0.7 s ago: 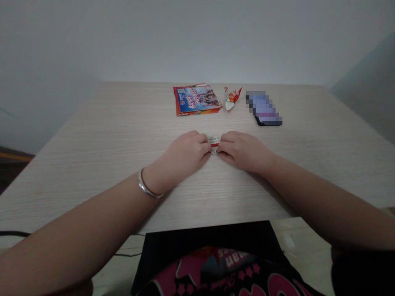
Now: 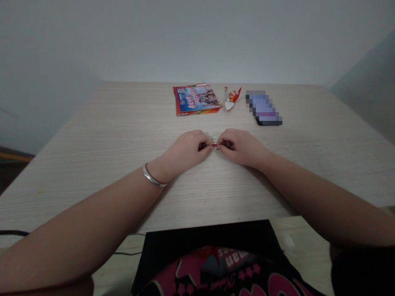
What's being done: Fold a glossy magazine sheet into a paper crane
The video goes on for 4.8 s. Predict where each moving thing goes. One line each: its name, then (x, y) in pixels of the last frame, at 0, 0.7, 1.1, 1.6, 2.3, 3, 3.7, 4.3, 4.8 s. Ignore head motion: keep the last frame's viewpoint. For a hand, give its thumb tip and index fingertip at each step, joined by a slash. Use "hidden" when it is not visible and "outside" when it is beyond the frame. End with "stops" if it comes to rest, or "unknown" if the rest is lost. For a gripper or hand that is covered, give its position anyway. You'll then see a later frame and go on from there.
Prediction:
small folded white and red magazine sheet: (214, 145) (214, 143) (215, 143) (215, 142) (218, 141) stops
left hand: (211, 147)/(206, 153) (211, 146)/(204, 150) (211, 146)/(204, 148) (211, 146)/(204, 148) (211, 152)/(213, 149) (214, 151)/(213, 148) (214, 153)/(212, 150) stops
right hand: (219, 148)/(219, 150) (217, 145)/(222, 149) (217, 145)/(224, 149) (217, 145)/(224, 149) (223, 142)/(228, 145) (223, 140)/(228, 142) (225, 141)/(228, 142) (227, 142)/(228, 143) (229, 141)/(227, 142)

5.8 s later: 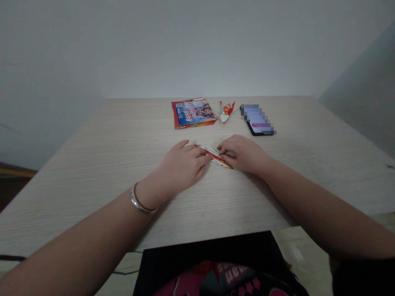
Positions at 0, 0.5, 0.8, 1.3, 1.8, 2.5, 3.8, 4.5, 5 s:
left hand: (207, 164)/(209, 161) (204, 163)/(206, 158) (205, 164)/(208, 157) (204, 162)/(208, 157) (203, 162)/(202, 162) (204, 161)/(202, 164) (202, 159)/(197, 161) (202, 165)/(203, 165) unknown
right hand: (221, 156)/(219, 159) (220, 156)/(210, 159) (215, 158)/(208, 158) (211, 162)/(214, 161) (212, 163)/(215, 161) (212, 160)/(210, 162) (208, 159)/(214, 162) (212, 158)/(217, 161) (212, 157)/(217, 160)

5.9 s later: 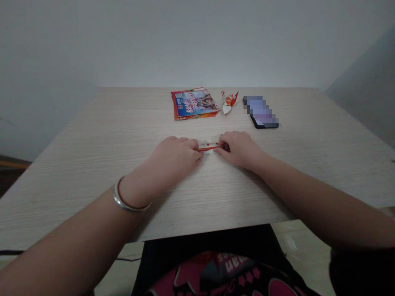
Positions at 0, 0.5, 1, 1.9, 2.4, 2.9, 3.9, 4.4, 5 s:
left hand: (198, 157)/(195, 158) (197, 154)/(191, 157) (205, 149)/(198, 154) (198, 148)/(199, 146) (201, 150)/(207, 148) (207, 155)/(210, 154) (206, 147)/(204, 151) (205, 146)/(205, 149) (206, 150)/(204, 149)
right hand: (215, 149)/(221, 152) (216, 149)/(221, 152) (214, 148)/(220, 152) (214, 149)/(219, 150) (218, 150)/(220, 151) (219, 153)/(215, 152) (215, 146)/(213, 148) stops

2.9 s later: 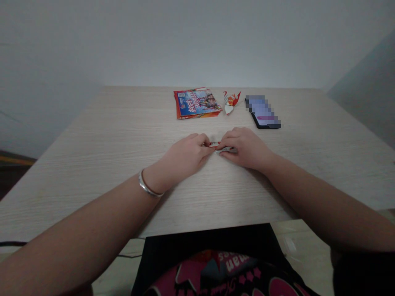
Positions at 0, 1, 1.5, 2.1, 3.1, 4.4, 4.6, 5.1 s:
left hand: (210, 154)/(212, 153) (208, 146)/(206, 150) (208, 145)/(207, 148) (208, 149)/(206, 148) stops
right hand: (220, 152)/(217, 151) (217, 145)/(215, 147) (217, 144)/(215, 145) (223, 147)/(218, 147) (220, 151)/(218, 151) (223, 150)/(221, 150) (228, 149)/(226, 150) (219, 149)/(216, 149)

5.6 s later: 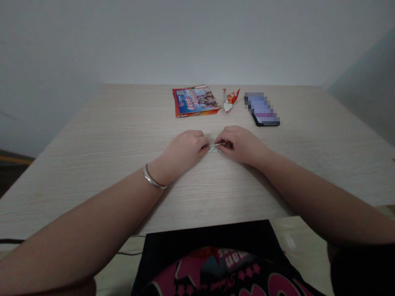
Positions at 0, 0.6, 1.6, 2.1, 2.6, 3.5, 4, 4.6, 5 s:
small folded white and red magazine sheet: (214, 147) (214, 146) (218, 145) (213, 145) (213, 145) (212, 146) (214, 145) (217, 141) (222, 139)
left hand: (207, 147)/(203, 150) (196, 146)/(194, 147) (209, 143)/(214, 145) (209, 145)/(209, 145) (210, 147)/(207, 149) (206, 147)/(205, 148) (205, 151)/(206, 152) (210, 154)/(215, 146) (217, 169)/(219, 142)
right hand: (220, 146)/(216, 147) (225, 144)/(222, 144) (222, 140)/(218, 139) (217, 142)/(214, 145) (216, 146)/(215, 147) (217, 146)/(218, 146) (218, 149)/(219, 149) (224, 144)/(221, 147) (229, 138)/(224, 139)

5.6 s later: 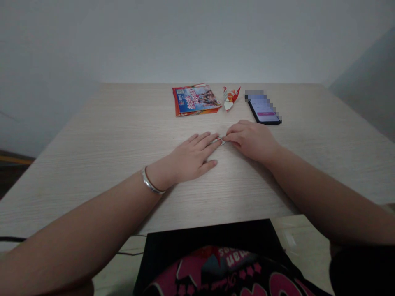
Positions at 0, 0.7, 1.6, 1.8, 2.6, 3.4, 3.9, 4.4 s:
small folded white and red magazine sheet: (222, 141) (223, 139) (214, 139) (216, 141) (214, 148) (212, 149) (216, 150) (216, 149)
left hand: (217, 163)/(221, 142) (216, 163)/(221, 143) (206, 159)/(213, 144) (209, 155)/(212, 149) (206, 152)/(210, 148) unknown
right hand: (231, 139)/(225, 143) (241, 134)/(237, 137) (231, 139)/(223, 137) (222, 145)/(221, 135) (219, 149)/(217, 148) (218, 149)/(220, 151) stops

